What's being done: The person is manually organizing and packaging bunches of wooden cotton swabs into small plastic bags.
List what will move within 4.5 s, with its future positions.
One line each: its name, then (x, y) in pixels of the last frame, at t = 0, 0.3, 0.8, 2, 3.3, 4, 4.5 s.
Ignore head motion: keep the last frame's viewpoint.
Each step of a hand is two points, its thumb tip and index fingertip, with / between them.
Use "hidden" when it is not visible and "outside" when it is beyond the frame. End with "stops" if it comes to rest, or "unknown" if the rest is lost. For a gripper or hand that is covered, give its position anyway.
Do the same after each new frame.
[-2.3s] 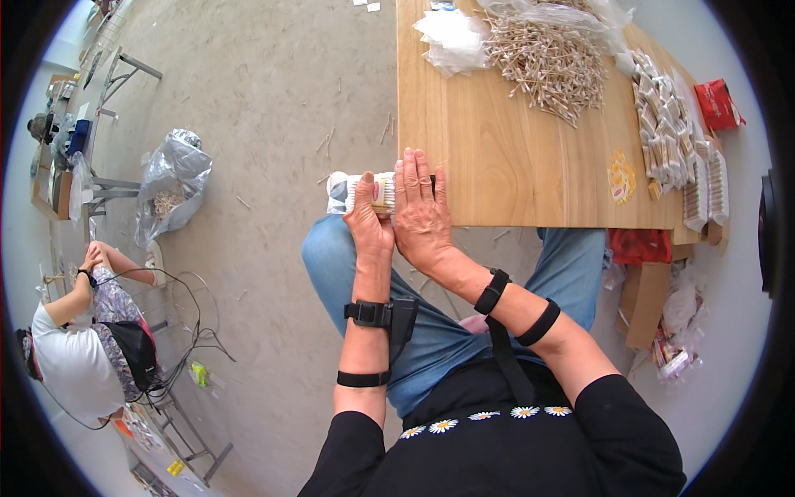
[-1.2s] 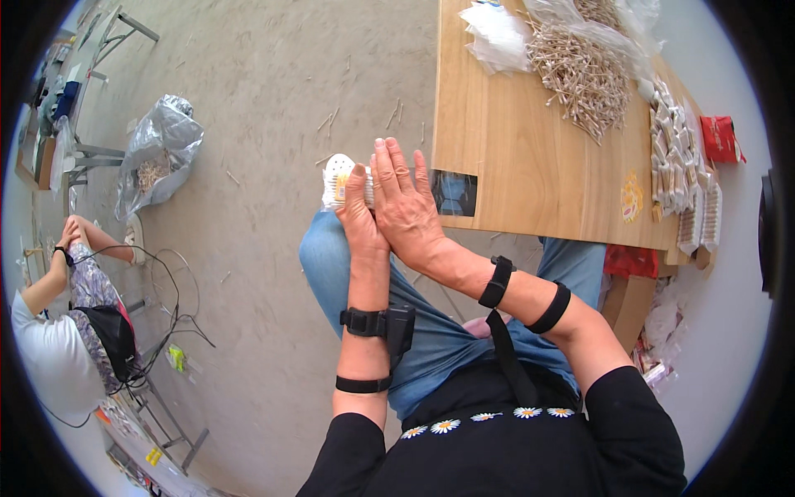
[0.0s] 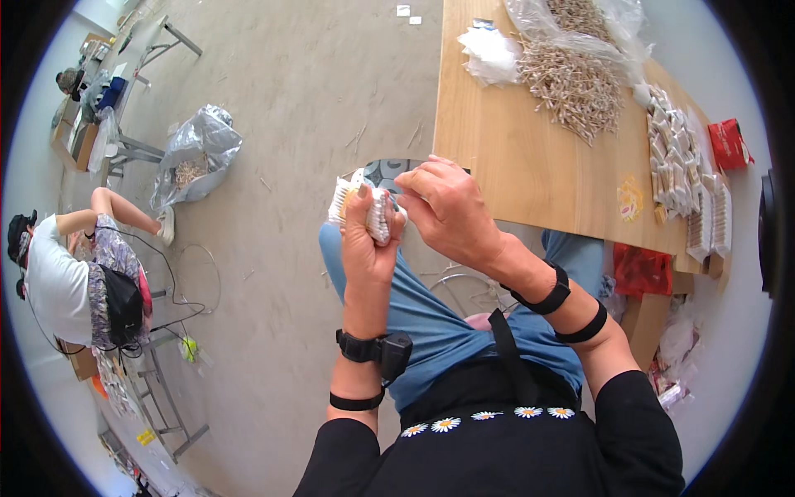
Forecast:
small clear bag of cotton swabs with yellow label: (365, 210) (406, 220) (463, 231) (471, 218) (487, 221) (513, 245) (529, 243)
left hand: (359, 184)/(368, 195) (414, 199)/(412, 203) (478, 214)/(473, 210) (473, 188)/(467, 195) (485, 205)/(482, 190) (496, 223)/(493, 204) (514, 232)/(511, 196)
right hand: (408, 199)/(403, 186) (455, 219)/(458, 218) (514, 236)/(513, 236) (513, 248)/(508, 248) (526, 223)/(528, 222) (529, 248)/(541, 229) (510, 263)/(507, 248)

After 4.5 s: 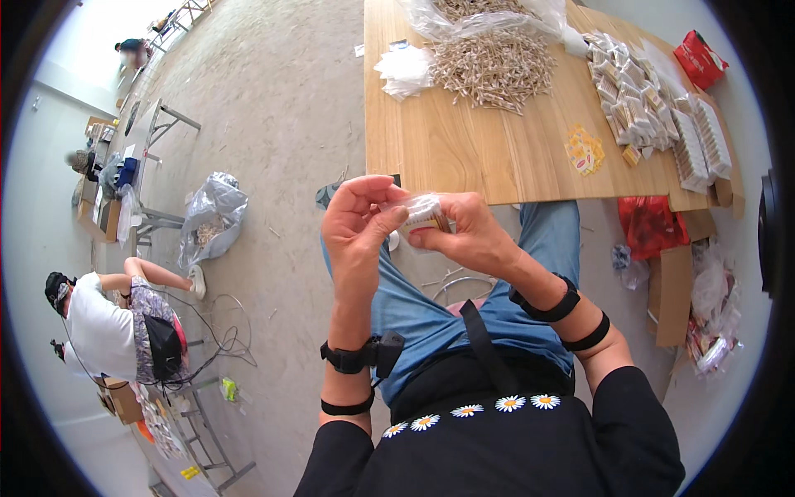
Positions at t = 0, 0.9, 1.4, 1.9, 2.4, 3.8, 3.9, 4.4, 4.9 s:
left hand: (399, 208)/(385, 180) (386, 200)/(375, 195) (380, 192)/(380, 190) (385, 210)/(383, 191) (382, 204)/(384, 192) (394, 210)/(394, 193) (393, 211)/(393, 194) (400, 217)/(399, 197) (385, 210)/(388, 203)
right hand: (414, 237)/(410, 226) (431, 206)/(427, 205) (448, 188)/(438, 197) (449, 180)/(438, 194) (447, 182)/(436, 197) (444, 181)/(435, 196) (443, 184)/(434, 198) stops

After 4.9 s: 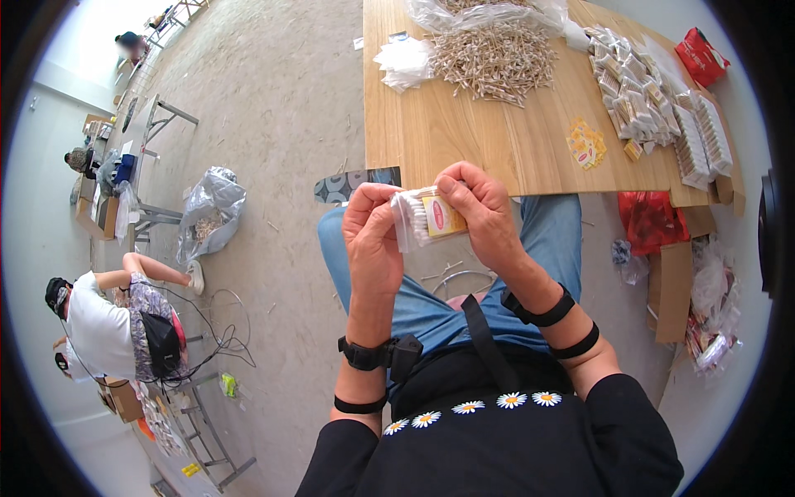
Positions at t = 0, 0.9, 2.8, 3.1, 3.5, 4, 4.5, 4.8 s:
small clear bag of cotton swabs with yellow label: (430, 214) (431, 214) (429, 226) stops
left hand: (386, 202)/(389, 194) (390, 206)/(392, 195) (415, 206)/(416, 199) (416, 207)/(415, 200) (405, 206)/(403, 200) (402, 208)/(393, 200) (412, 206)/(411, 199) (416, 206)/(413, 200)
right hand: (444, 180)/(438, 194) (445, 179)/(437, 191) (441, 209)/(442, 205) (439, 203)/(441, 203) (440, 205)/(447, 205) (439, 205)/(445, 205) (433, 211)/(439, 210) (434, 210)/(441, 210)

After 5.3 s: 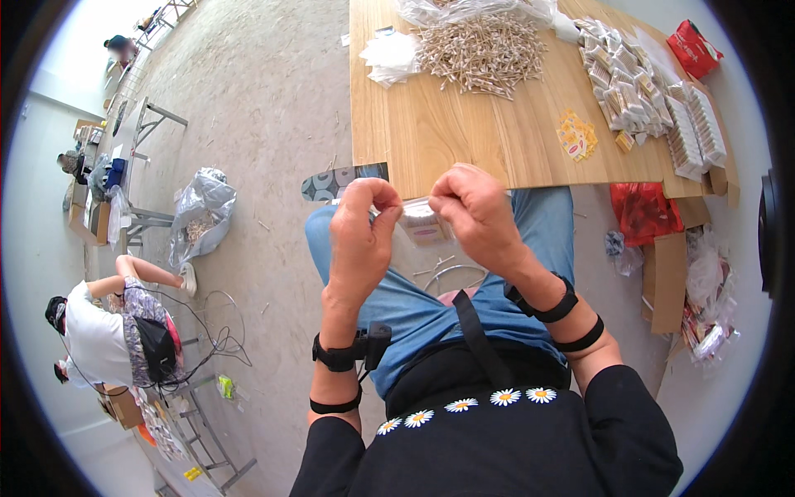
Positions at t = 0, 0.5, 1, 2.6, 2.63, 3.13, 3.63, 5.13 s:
small clear bag of cotton swabs with yellow label: (422, 224) (410, 221) (419, 233) (529, 140) (526, 133) (528, 129) (490, 182) (458, 194)
left hand: (394, 206)/(390, 198) (418, 228)/(417, 203) (430, 242)/(429, 227) (439, 227)/(436, 220) (443, 224)/(439, 217) (456, 224)/(450, 217) (459, 177)/(469, 179) (429, 178)/(438, 199)
right hand: (434, 203)/(443, 203) (439, 198)/(442, 200) (427, 214)/(438, 208) (525, 122)/(534, 127) (524, 122)/(533, 127) (525, 122)/(533, 134) (507, 149)/(494, 164) (484, 169)/(481, 174)

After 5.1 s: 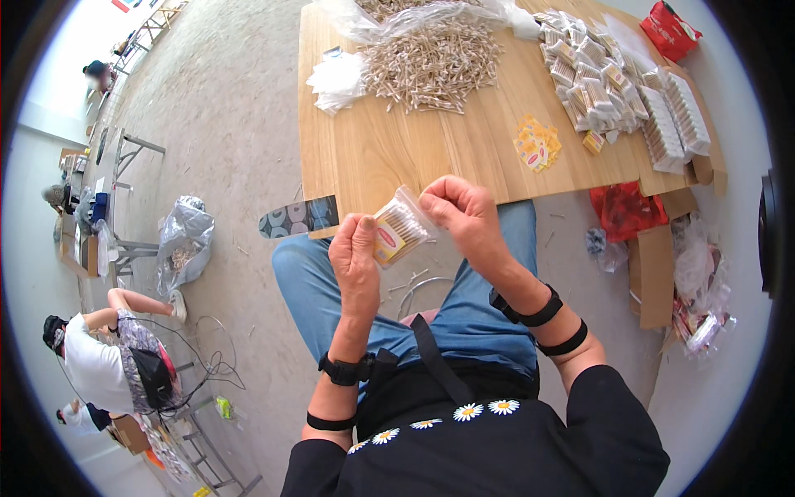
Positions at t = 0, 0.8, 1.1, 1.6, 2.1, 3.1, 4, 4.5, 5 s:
small clear bag of cotton swabs with yellow label: (397, 229) (406, 244) (405, 245) (408, 249) (410, 252) (413, 255) (482, 143) (477, 162) (470, 182)
left hand: (366, 217)/(380, 233) (411, 252)/(419, 235) (411, 253)/(416, 238) (416, 257)/(421, 242) (417, 258)/(422, 248) (415, 254)/(423, 247) (405, 259)/(405, 253) (409, 256)/(409, 251) (440, 225)/(436, 209)
right hand: (423, 201)/(422, 205) (425, 227)/(429, 222) (421, 229)/(425, 230) (412, 237)/(420, 234) (411, 238)/(419, 233) (405, 237)/(380, 223) (481, 131)/(491, 141) (475, 147)/(483, 155) (492, 148)/(475, 161)

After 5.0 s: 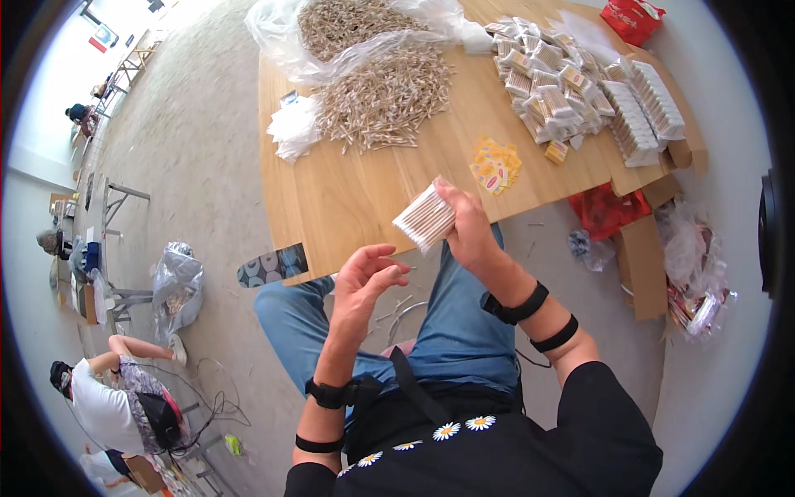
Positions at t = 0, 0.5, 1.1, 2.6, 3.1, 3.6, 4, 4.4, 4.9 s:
small clear bag of cotton swabs with yellow label: (425, 217) (412, 250) (381, 271) (392, 255) (403, 257) (402, 261) (397, 253) (392, 257) (385, 250)
left hand: (396, 266)/(394, 249) (393, 265)/(390, 252) (381, 269)/(402, 259) (356, 253)/(359, 254) (372, 253)/(373, 250) (368, 248)/(368, 253) (378, 254)/(387, 256) (371, 249)/(380, 257) (359, 248)/(368, 248)
right hand: (443, 180)/(428, 196) (419, 210)/(405, 232) (396, 258)/(386, 253) (412, 250)/(409, 251) (424, 221)/(424, 245) (419, 220)/(419, 247) (419, 219)/(420, 240) (406, 232)/(412, 241) (408, 252)/(410, 248)

